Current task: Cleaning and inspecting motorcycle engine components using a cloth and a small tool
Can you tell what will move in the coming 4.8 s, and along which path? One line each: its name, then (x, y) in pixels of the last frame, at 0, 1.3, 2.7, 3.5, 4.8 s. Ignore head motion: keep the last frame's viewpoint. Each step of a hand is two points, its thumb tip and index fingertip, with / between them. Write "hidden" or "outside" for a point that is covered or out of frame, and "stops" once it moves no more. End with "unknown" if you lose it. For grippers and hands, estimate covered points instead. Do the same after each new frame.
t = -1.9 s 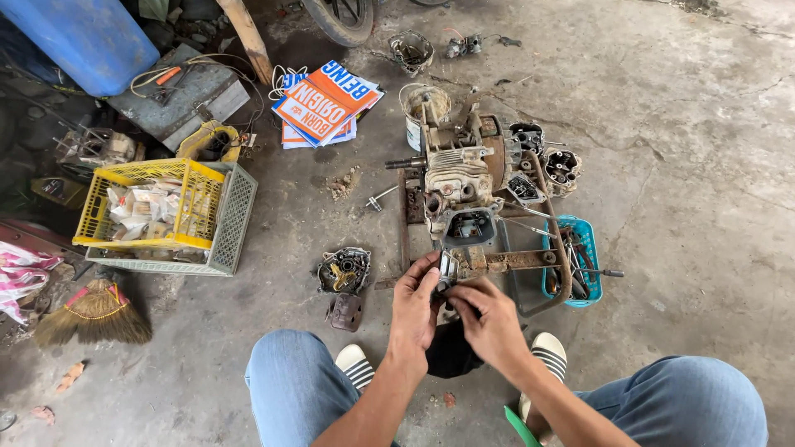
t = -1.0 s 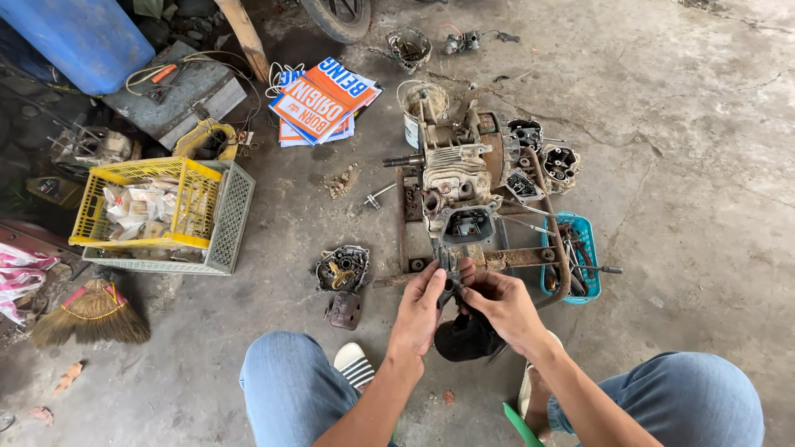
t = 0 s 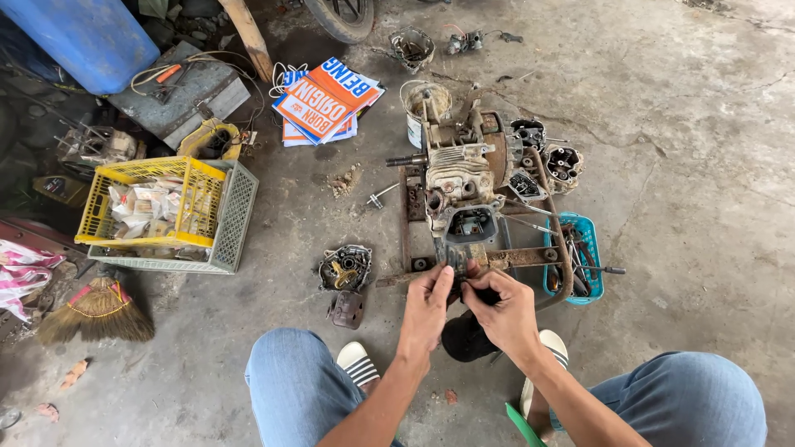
small metal engine part: (452, 271) (468, 294) (460, 308) (450, 297) (416, 341)
black cloth: (468, 333) (507, 302) (498, 288) (589, 242) (530, 272)
left hand: (452, 262)/(468, 274) (464, 285)/(476, 286) (467, 303)/(464, 281) (452, 292)/(448, 284) (411, 341)/(417, 325)
right hand: (461, 287)/(466, 291) (507, 252)/(514, 241) (510, 291)/(508, 267) (593, 244)/(599, 235) (567, 308)/(568, 310)

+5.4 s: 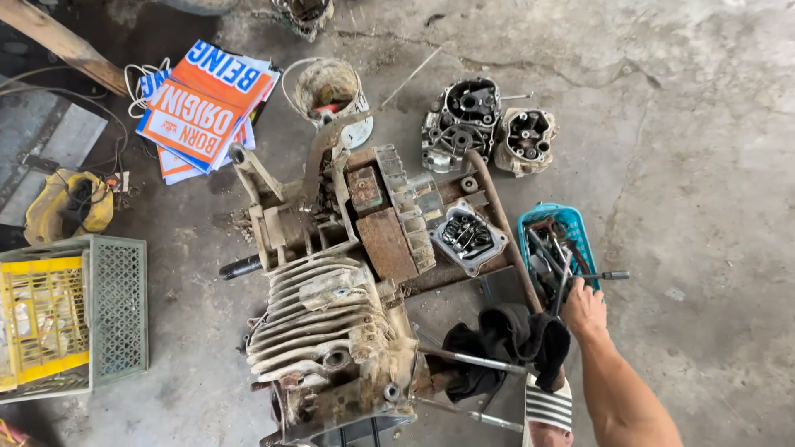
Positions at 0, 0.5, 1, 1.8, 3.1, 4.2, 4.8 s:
small metal engine part: (399, 404) (396, 412) (420, 340) (421, 348) (415, 354) stops
short knife with dark handle: hidden (596, 296) (468, 352) (449, 364) (440, 369) (436, 364) (449, 364)
right hand: (567, 304)/(579, 289) (610, 304)/(614, 309) (475, 377)/(471, 334) (449, 384)/(440, 358) (449, 390)/(445, 346) (446, 389)/(452, 347) (460, 384)/(462, 348)

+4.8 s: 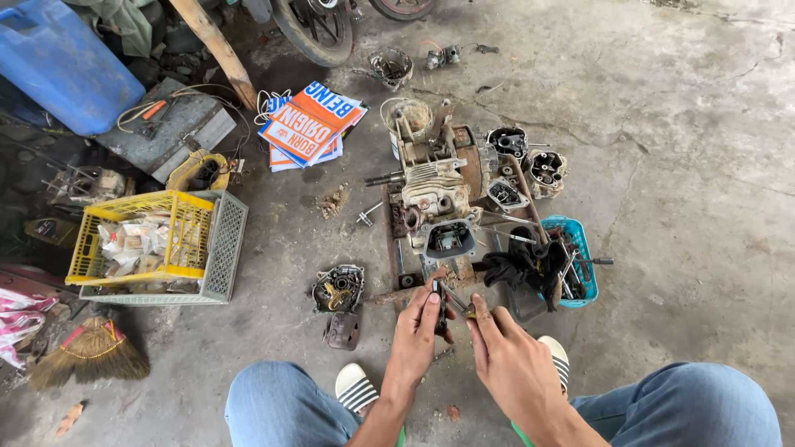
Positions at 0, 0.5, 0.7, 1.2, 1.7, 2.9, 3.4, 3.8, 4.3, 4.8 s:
small metal engine part: (439, 305) (436, 316) (431, 316) (425, 306) (433, 312) (439, 320) (426, 323) (427, 326) (428, 336) (426, 329)
short knife with dark handle: (466, 310) (474, 324) (528, 329) (457, 315) (453, 308) (465, 315) (464, 310) (464, 308) (469, 313) (460, 314)
left hand: (437, 297)/(447, 271) (437, 299)/(455, 284) (439, 329)/(427, 309) (414, 284)/(433, 267) (419, 294)/(442, 301) (427, 294)/(454, 295) (418, 288)/(441, 316) (420, 294)/(421, 307) (427, 306)/(433, 339) (422, 297)/(426, 322)
right hand: (476, 328)/(478, 295) (481, 334)/(485, 351) (527, 338)/(534, 341) (458, 331)/(455, 317) (455, 323)/(450, 303) (470, 329)/(463, 308) (482, 325)/(460, 294) (479, 327)/(465, 299) (488, 325)/(462, 306) (481, 327)/(455, 304)

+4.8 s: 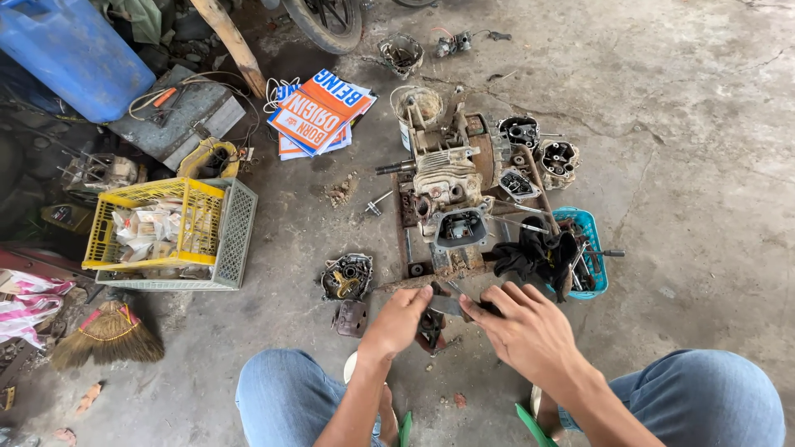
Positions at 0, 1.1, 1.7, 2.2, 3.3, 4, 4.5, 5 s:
small metal engine part: (431, 323) (435, 317) (443, 316) (428, 294) (428, 299) (436, 299) stops
short knife with dark handle: (466, 308) (469, 315) (479, 306) (480, 293) (492, 290) (468, 298) (464, 295) (469, 299)
left hand: (427, 291)/(431, 316) (433, 289)/(458, 284) (436, 285)/(456, 292) (413, 269)/(442, 262) (418, 275)/(444, 283) (430, 286)/(445, 268) (433, 287)/(441, 263) (436, 296)/(444, 274)
right hand: (487, 321)/(460, 298) (475, 319)/(486, 345) (483, 312)/(487, 317) (476, 305)/(491, 285) (491, 305)/(486, 276) (473, 310)/(472, 285) (471, 312)/(465, 289) (470, 313)/(463, 296)

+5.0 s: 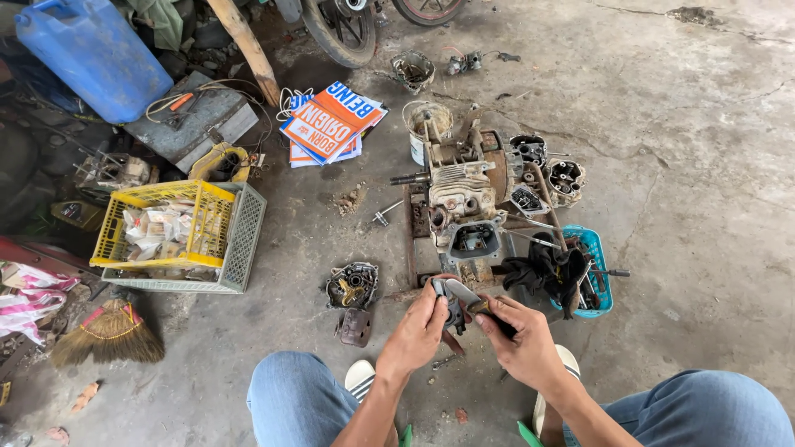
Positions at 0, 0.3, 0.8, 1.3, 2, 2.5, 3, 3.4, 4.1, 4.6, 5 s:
left hand: (446, 304)/(454, 282) (441, 296)/(454, 275) (440, 295)/(449, 304) (435, 283)/(453, 272) (428, 281)/(451, 270) (421, 280)/(450, 277) (435, 285)/(455, 272) (420, 284)/(445, 275) (432, 279)/(454, 278) (436, 285)/(446, 259) (441, 288)/(441, 259)
right hand: (479, 322)/(472, 304) (486, 311)/(478, 284) (496, 327)/(487, 309) (494, 322)/(490, 300) (477, 323)/(467, 332) (480, 328)/(468, 295) (474, 328)/(478, 288) (473, 329)/(464, 314) (482, 320)/(477, 297) (472, 323)/(473, 297) (473, 325)/(475, 302)

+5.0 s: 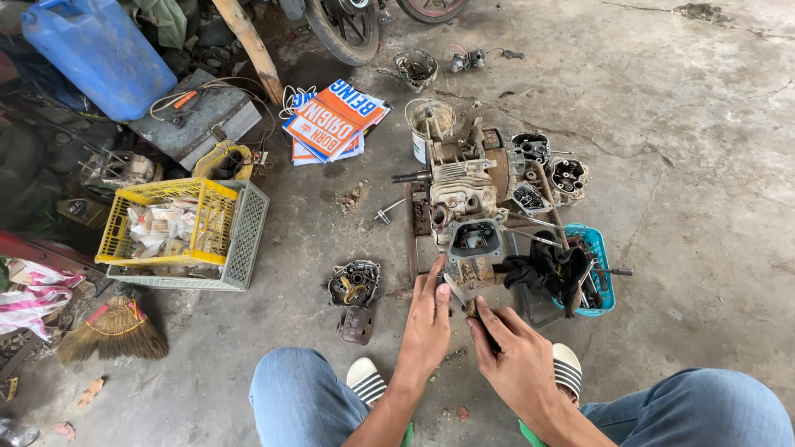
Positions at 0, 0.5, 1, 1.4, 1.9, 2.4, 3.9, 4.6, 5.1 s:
small metal engine part: (442, 293) (437, 298) (439, 298) (443, 291) (441, 291) (442, 297) (447, 316) (443, 314) (444, 303)
short knife with dark handle: (471, 309) (476, 303) (478, 312) (478, 306) (486, 304) (479, 315) (487, 318) (503, 298) (479, 311)
left hand: (443, 286)/(443, 258) (432, 279)/(448, 265) (438, 286)/(455, 274) (446, 282)/(457, 266) (432, 274)/(454, 263) (442, 281)/(458, 269) (453, 291)/(470, 292) (448, 289)/(455, 301) (447, 286)/(450, 294)
right hand: (475, 324)/(477, 301) (484, 315)/(482, 293) (487, 320)/(497, 345) (488, 317)/(489, 304) (495, 316)/(495, 302) (488, 327)/(488, 337) (496, 336)/(488, 307) (509, 310)/(510, 302) (487, 322)/(486, 302)

